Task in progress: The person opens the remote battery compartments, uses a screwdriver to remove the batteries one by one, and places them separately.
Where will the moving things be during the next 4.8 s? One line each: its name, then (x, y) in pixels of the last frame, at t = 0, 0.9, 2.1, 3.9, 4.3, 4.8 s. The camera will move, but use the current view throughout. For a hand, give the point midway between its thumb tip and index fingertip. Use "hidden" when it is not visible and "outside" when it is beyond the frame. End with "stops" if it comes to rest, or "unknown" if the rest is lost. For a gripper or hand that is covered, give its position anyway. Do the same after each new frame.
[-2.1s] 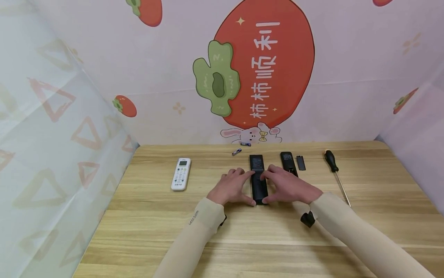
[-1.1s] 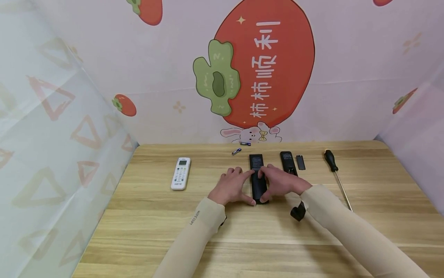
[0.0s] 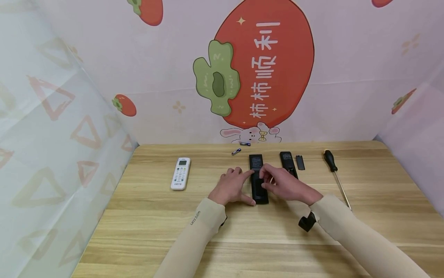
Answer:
black battery cover: (260, 186) (270, 161) stops
black and yellow screwdriver: (336, 175) (336, 175) (336, 175) hidden (332, 165) (314, 162)
right hand: (259, 182) (270, 156) (283, 154) unknown

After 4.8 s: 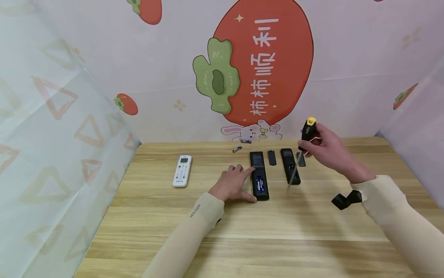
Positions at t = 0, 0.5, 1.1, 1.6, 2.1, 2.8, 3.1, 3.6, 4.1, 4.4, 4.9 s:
black and yellow screwdriver: (301, 151) (284, 156) (280, 158) (279, 161) (280, 161) (282, 161) (282, 162) (278, 162) (278, 164) (277, 170) (280, 178)
right hand: (298, 138) (284, 144) (279, 148) (277, 150) (278, 151) (280, 154) (278, 157) (273, 158) (274, 161) (272, 169) (271, 184)

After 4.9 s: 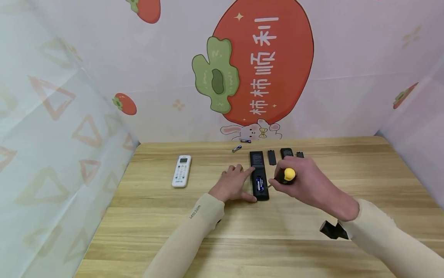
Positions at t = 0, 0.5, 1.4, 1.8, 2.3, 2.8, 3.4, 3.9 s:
black and yellow screwdriver: (281, 178) (284, 176) (281, 174) (283, 169) (283, 169) (283, 170) (283, 173) (278, 174)
right hand: (271, 184) (275, 181) (273, 179) (278, 171) (278, 169) (277, 173) (277, 179) (272, 181)

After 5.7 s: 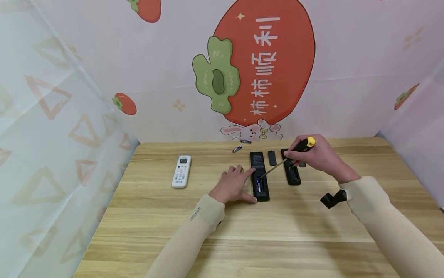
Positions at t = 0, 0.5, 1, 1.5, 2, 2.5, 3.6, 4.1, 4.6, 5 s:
black and yellow screwdriver: (288, 158) (290, 156) (289, 156) (289, 156) (289, 156) (289, 155) (302, 151) (303, 150) (306, 150) (316, 144)
small blue battery: (259, 186) (259, 186) (259, 186) (259, 185) (259, 185) (258, 185) (272, 146) stops
right hand: (284, 155) (287, 150) (288, 150) (289, 150) (289, 150) (290, 148) (301, 139) (301, 140) (304, 140) (316, 133)

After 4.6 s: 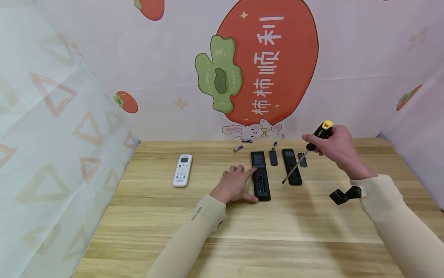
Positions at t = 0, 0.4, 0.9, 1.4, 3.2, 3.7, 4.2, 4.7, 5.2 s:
black and yellow screwdriver: (309, 150) (318, 144) (335, 144) (342, 152) hidden (339, 172) stops
right hand: (307, 139) (318, 133) (331, 133) (334, 140) unknown

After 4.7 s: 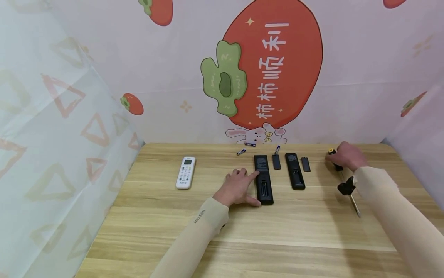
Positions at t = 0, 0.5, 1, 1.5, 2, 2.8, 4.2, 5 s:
white remote control: (186, 172) (186, 172) (186, 172) (186, 172) (186, 172) hidden (205, 172) (239, 186)
left hand: (258, 189) (257, 189) (243, 181) (230, 172) (227, 171) (198, 163) (203, 171) (236, 188)
right hand: (330, 161) (292, 160) (264, 173) (259, 178) (262, 174) (267, 174) (275, 189) (261, 192)

